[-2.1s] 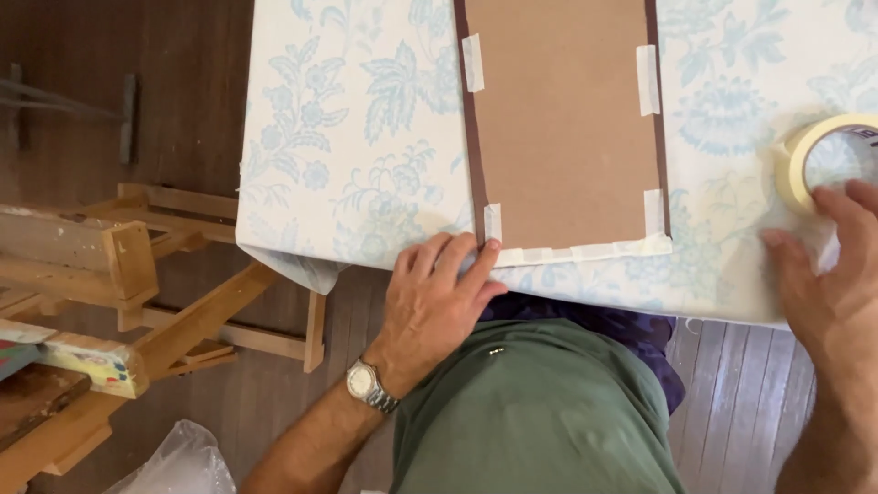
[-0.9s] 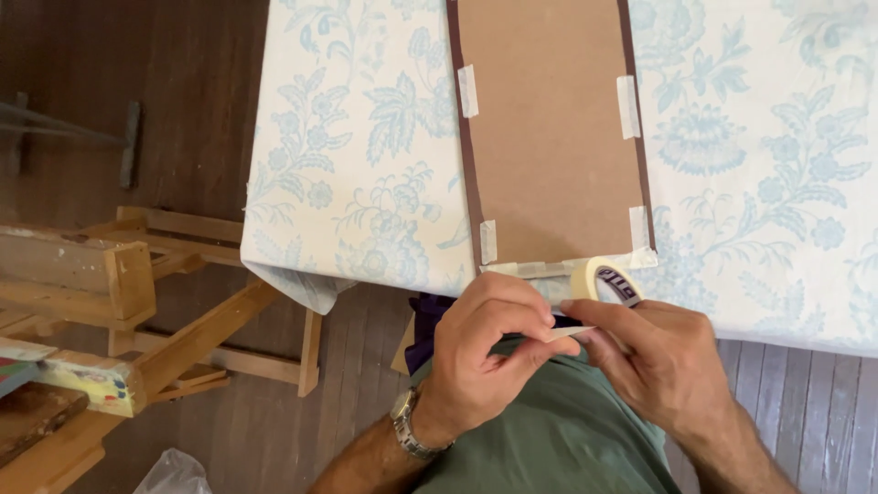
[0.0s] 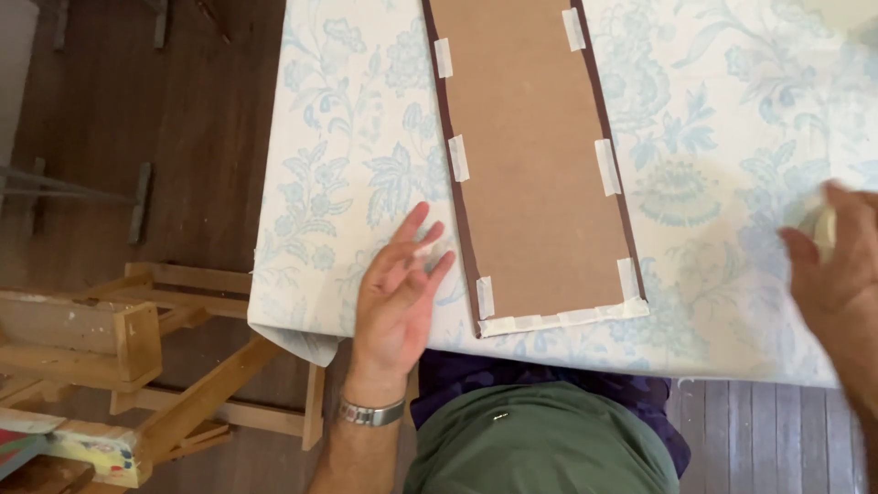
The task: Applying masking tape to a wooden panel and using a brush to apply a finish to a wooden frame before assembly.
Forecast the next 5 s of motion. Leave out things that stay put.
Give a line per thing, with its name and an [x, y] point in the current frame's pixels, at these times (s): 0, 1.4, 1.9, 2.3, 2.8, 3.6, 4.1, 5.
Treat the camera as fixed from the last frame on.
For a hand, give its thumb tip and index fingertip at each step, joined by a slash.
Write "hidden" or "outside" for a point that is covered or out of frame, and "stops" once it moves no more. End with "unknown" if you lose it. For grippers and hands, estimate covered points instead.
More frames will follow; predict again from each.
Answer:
long brown wooden panel: [528, 137] [576, 142] [454, 208] [478, 184] [562, 58] [519, 29] [524, 32] [470, 191]
roll of masking tape: [830, 231] [856, 232] stops
strip of masking tape: [425, 255] [515, 294] [597, 370] [610, 332] outside hidden hidden [509, 228]
left hand: [424, 274]/[417, 248] [479, 322]/[497, 288] [557, 367]/[573, 352] [567, 352]/[579, 315] [588, 37]/outside outside outside [502, 265]/[509, 241]
right hand: [766, 225]/[796, 193] [652, 60]/[655, 77] [588, 144]/[605, 137] [741, 142]/[658, 144] outside/[782, 71] [779, 94]/[760, 74] [784, 92]/[756, 104] [861, 196]/[803, 194]

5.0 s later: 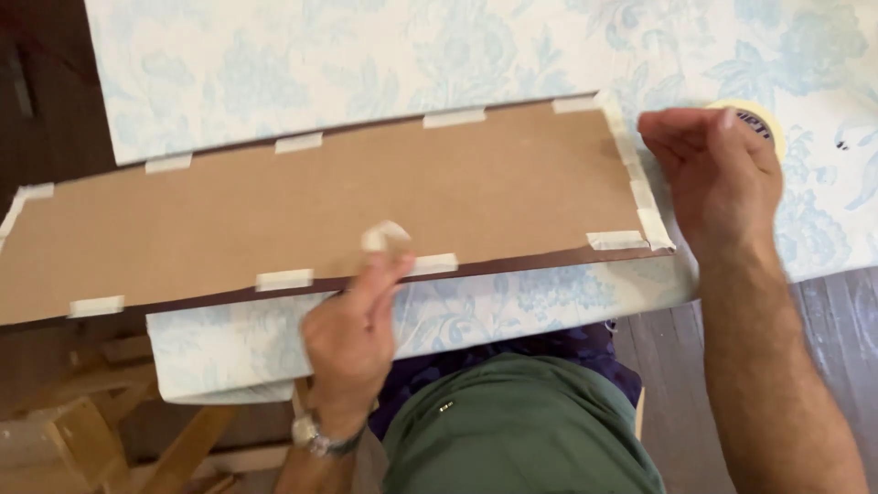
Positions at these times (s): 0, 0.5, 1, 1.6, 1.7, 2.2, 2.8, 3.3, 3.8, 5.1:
strip of masking tape: [386, 239] [496, 285] [514, 318] [518, 314] [529, 313] [528, 283] [518, 258] stops
left hand: [391, 278]/[388, 254] [487, 287]/[488, 282] [510, 306]/[509, 303] [502, 298]/[499, 300] [518, 309]/[498, 278] [521, 279]/[519, 280] [509, 254]/[504, 221] [502, 252]/[497, 231] [484, 247]/[492, 239] [452, 232]/[446, 221]
right hand: [715, 112]/[667, 121] [542, 314]/[542, 259] [524, 327]/[518, 316] [545, 323]/[545, 300] [555, 315]/[554, 294] [540, 289]/[548, 275] [529, 253]/[547, 230] [531, 252]/[553, 237] [547, 228]/[559, 232] [632, 159]/[662, 144]

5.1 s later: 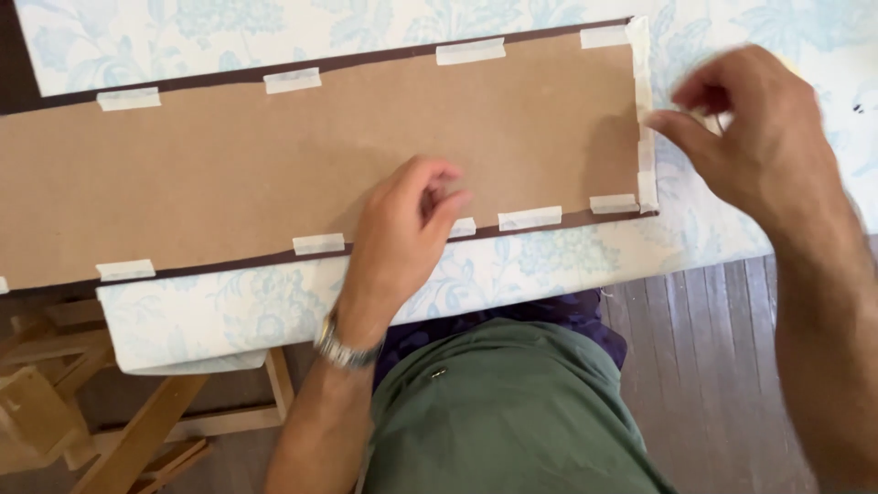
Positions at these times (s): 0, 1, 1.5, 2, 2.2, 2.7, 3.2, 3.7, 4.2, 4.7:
roll of masking tape: [734, 113] [535, 337] [534, 337] [661, 289] [734, 167] [683, 189] [683, 189] hidden hidden hidden
strip of masking tape: hidden hidden [500, 397] [181, 372] [167, 361] [335, 327] [103, 374] [38, 386] [41, 383] [69, 372]
left hand: [461, 197]/[455, 185] [510, 319]/[499, 326] [513, 404]/[475, 391] [275, 276]/[253, 290] [319, 267]/[270, 255] [402, 282]/[383, 300] [287, 241]/[266, 255] [214, 256]/[195, 276] [219, 252]/[197, 274] [219, 246]/[197, 265]
right hand: [655, 122]/[690, 106] [540, 393]/[527, 317] [527, 368]/[508, 340] [614, 345]/[635, 356] [693, 207]/[707, 159] [428, 283]/[426, 264] [312, 242]/[340, 248] [223, 256]/[268, 245] [229, 251]/[274, 246] [232, 243]/[290, 216]

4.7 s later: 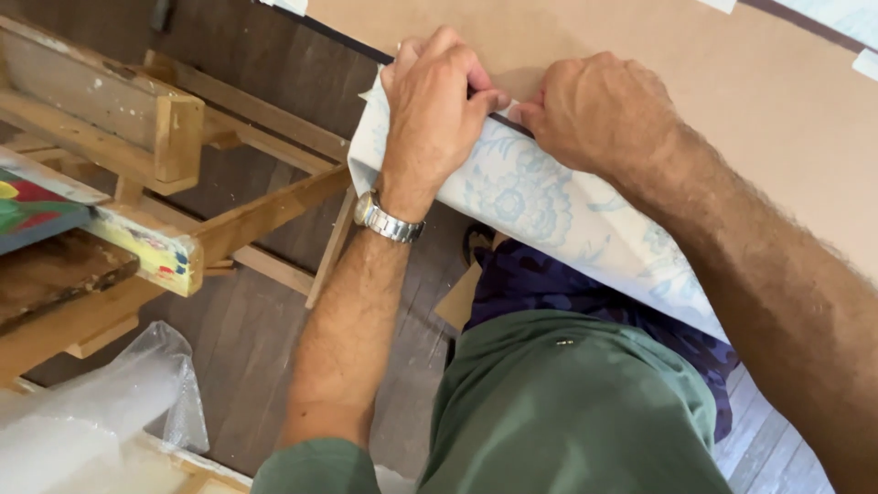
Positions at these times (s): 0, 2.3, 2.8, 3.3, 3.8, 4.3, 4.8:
long brown wooden panel: [672, 82] [622, 130] [746, 156] [865, 169] stops
roll of masking tape: hidden outside outside outside [759, 336] [748, 364] [753, 401]
strip of masking tape: [509, 110] [695, 210] stops
strip of masking tape: hidden hidden hidden hidden hidden [753, 384] [620, 211]
left hand: [508, 95]/[484, 100] [237, 6]/outside outside [575, 122]/[594, 94] [824, 361]/[807, 351] [767, 402]/[756, 360] [586, 214]/[577, 174]
right hand: [512, 101]/[572, 112] outside outside outside [782, 402]/[775, 365] [714, 392]/[703, 377] [737, 418]/[732, 417]

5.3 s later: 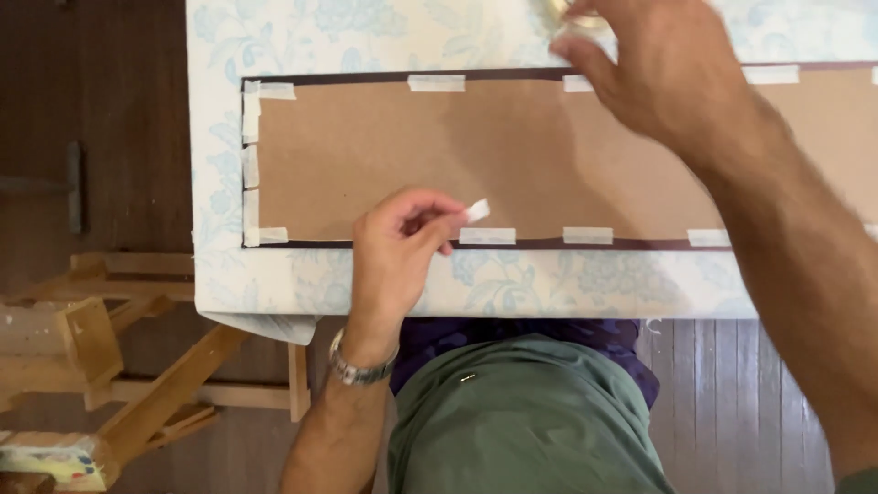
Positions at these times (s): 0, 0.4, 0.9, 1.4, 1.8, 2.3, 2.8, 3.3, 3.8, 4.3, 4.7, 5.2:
roll of masking tape: [576, 11] [595, 3] [595, 3] [595, 3] [595, 3] [595, 3] [595, 3] [595, 3] [529, 31] [565, 202] [570, 202] [618, 188]
strip of masking tape: [476, 211] [507, 164] [515, 153] [515, 73] [512, 69] [510, 77] [502, 80] [510, 74] stops
left hand: [463, 215]/[464, 211] [499, 169]/[499, 166] [502, 161]/[502, 159] [500, 83]/[477, 31] [499, 74]/[478, 26] [487, 74]/[480, 32] [481, 62]/[452, 44] [451, 34]/[437, 44] [488, 64]/[467, 34] [512, 168]/[508, 171] [543, 187]/[540, 191] [560, 217]/[539, 185]
right hand: [549, 56]/[553, 61] [513, 175]/[518, 172] [523, 162]/[532, 159] [532, 76]/[556, 46] [530, 72]/[548, 61] [534, 78]/[544, 77] [516, 94]/[553, 56] [546, 97]/[596, 41] [539, 59]/[550, 66] [549, 242]/[556, 163] [553, 249]/[558, 175] [561, 217]/[563, 226]

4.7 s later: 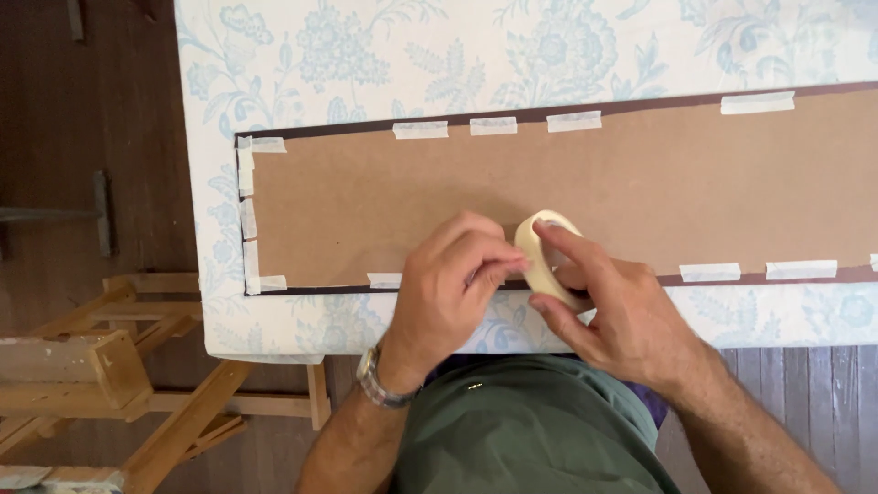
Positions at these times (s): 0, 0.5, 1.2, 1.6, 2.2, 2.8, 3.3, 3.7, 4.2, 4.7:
roll of masking tape: [554, 261] [597, 253] [505, 213] [529, 230] stops
strip of masking tape: hidden [501, 285] [464, 208] [565, 223] [667, 137] [646, 106] [640, 105] [644, 111] [642, 111] [628, 114]
left hand: [521, 257]/[518, 261] [539, 286]/[516, 257] [484, 207]/[434, 138] [565, 226]/[557, 205] [664, 128]/[653, 70] [634, 98]/[620, 59] [627, 102]/[615, 85] [596, 101]/[613, 100] [598, 104]/[611, 105] [623, 103]/[600, 78]
right hand: [541, 303]/[543, 231] [544, 279]/[546, 287] [512, 262]/[517, 197] [585, 226]/[589, 223] [689, 121]/[708, 152] [657, 89]/[683, 112] [649, 97]/[683, 112] [651, 105]/[674, 117] [650, 103]/[680, 115] [641, 125]/[710, 94]

